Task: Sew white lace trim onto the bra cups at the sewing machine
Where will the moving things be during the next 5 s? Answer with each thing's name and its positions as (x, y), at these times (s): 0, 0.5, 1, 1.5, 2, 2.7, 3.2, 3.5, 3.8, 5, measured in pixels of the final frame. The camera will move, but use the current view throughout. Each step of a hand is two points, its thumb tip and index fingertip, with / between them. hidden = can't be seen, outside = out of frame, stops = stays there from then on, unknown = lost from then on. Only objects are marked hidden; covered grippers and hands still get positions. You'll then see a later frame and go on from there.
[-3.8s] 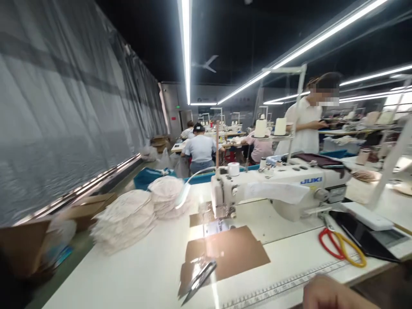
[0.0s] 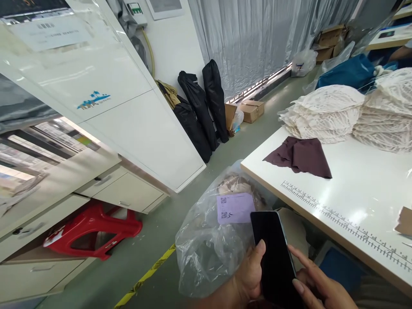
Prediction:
black smartphone: (276, 259) (260, 248) (254, 245) (255, 243) (257, 246) (271, 259) (278, 253) (279, 257) (275, 254) (265, 262)
left hand: (260, 239)/(281, 249) (241, 228)/(271, 238) (236, 226)/(267, 237) (237, 224)/(268, 239) (239, 226)/(272, 241) (249, 234)/(288, 249) (259, 240)/(300, 268) (256, 242)/(299, 269) (251, 243)/(293, 267) (241, 252)/(285, 279)
right hand: (295, 279)/(283, 244) (304, 278)/(293, 254) (296, 278)/(285, 263) (294, 279)/(284, 265) (291, 243)/(284, 237) (279, 219)/(276, 226) (286, 216)/(282, 220) (288, 219)/(280, 222) (295, 243)/(284, 235) (295, 276)/(282, 263)

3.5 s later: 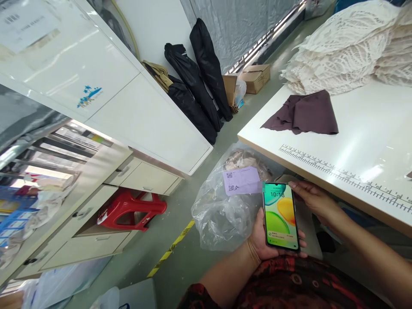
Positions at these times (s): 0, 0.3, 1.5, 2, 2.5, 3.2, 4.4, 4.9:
black smartphone: (280, 216) (277, 214) (267, 221) (259, 217) (260, 215) (256, 214) (260, 216) (262, 215)
left hand: (258, 206)/(299, 224) (254, 207)/(294, 223) (245, 215)/(286, 233) (241, 211)/(271, 209) (239, 212)/(274, 221) (240, 212)/(269, 209) (241, 212)/(271, 212) (243, 212)/(272, 211)
right hand: (288, 182)/(281, 187) (296, 203)/(287, 198) (297, 231)/(286, 222) (273, 240)/(260, 224) (271, 202)/(266, 189) (261, 228)/(254, 215) (273, 229)/(267, 220) (261, 213)/(256, 201)

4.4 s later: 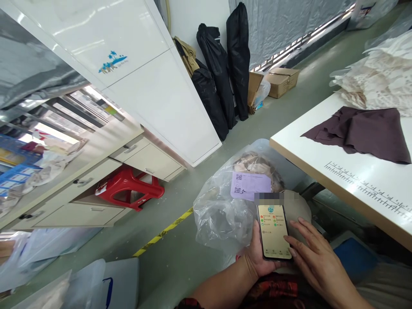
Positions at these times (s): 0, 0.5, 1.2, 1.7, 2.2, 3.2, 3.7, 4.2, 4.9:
black smartphone: (275, 230) (278, 230) (249, 223) (244, 230) (242, 233) (240, 234) (239, 233) (244, 225) (240, 224)
left hand: (254, 221)/(288, 228) (257, 222)/(288, 227) (232, 214)/(264, 233) (226, 221)/(257, 239) (225, 223)/(255, 241) (221, 224)/(253, 241) (219, 223)/(252, 241) (224, 216)/(256, 234) (221, 217)/(253, 234)
right hand: (291, 250)/(285, 237) (281, 229)/(276, 214) (283, 239)/(279, 221) stops

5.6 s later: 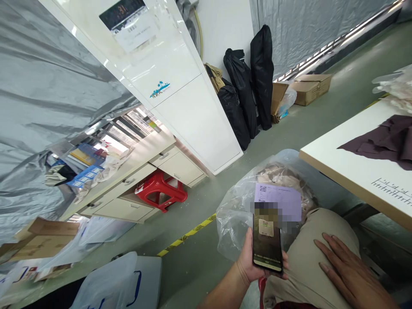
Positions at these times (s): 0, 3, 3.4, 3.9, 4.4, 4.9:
black smartphone: (267, 239) (289, 256) (289, 261) (298, 281) (301, 293) (300, 290)
purple paper tag with QR codes: (278, 201) hidden (289, 206) (292, 210) stops
left hand: (245, 226)/(282, 250) (264, 243)/(315, 278) (261, 248)/(317, 285) (263, 263)/outside (265, 272)/outside (262, 269)/outside

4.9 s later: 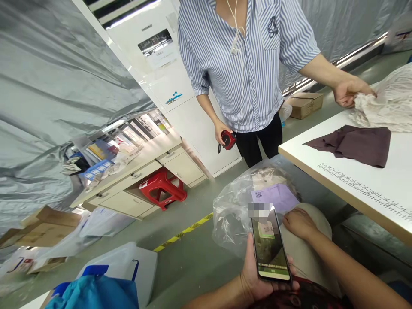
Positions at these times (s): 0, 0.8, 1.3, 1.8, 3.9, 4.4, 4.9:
black smartphone: (270, 243) (272, 240) (272, 239) (270, 237) hidden hidden (259, 213)
purple paper tag with QR codes: (274, 198) (275, 198) (276, 197) (275, 197) (271, 191) stops
maroon fabric piece: (354, 144) (354, 144) (354, 144) (354, 144) (372, 157) (390, 164) (390, 164)
right hand: (279, 220)/(283, 218) (280, 219)/(285, 218) (280, 219)/(286, 219) (279, 218)/(285, 220) (339, 164)/(351, 163) (306, 204)/(294, 193) (290, 220)/(286, 214)

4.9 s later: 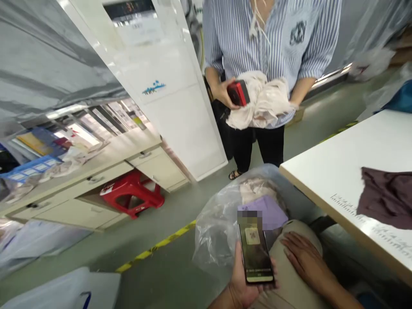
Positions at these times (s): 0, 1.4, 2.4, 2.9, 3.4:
black smartphone: (255, 249) (261, 234) (272, 277) (276, 270) (294, 282)
left hand: (243, 239)/(270, 253) (240, 229)/(277, 243) (243, 259)/(300, 297) (248, 253)/(305, 295) (259, 256)/outside
right hand: (286, 253)/(280, 243) (272, 212)/(274, 211) (277, 216)/(279, 214) (273, 234)/(273, 226) unknown

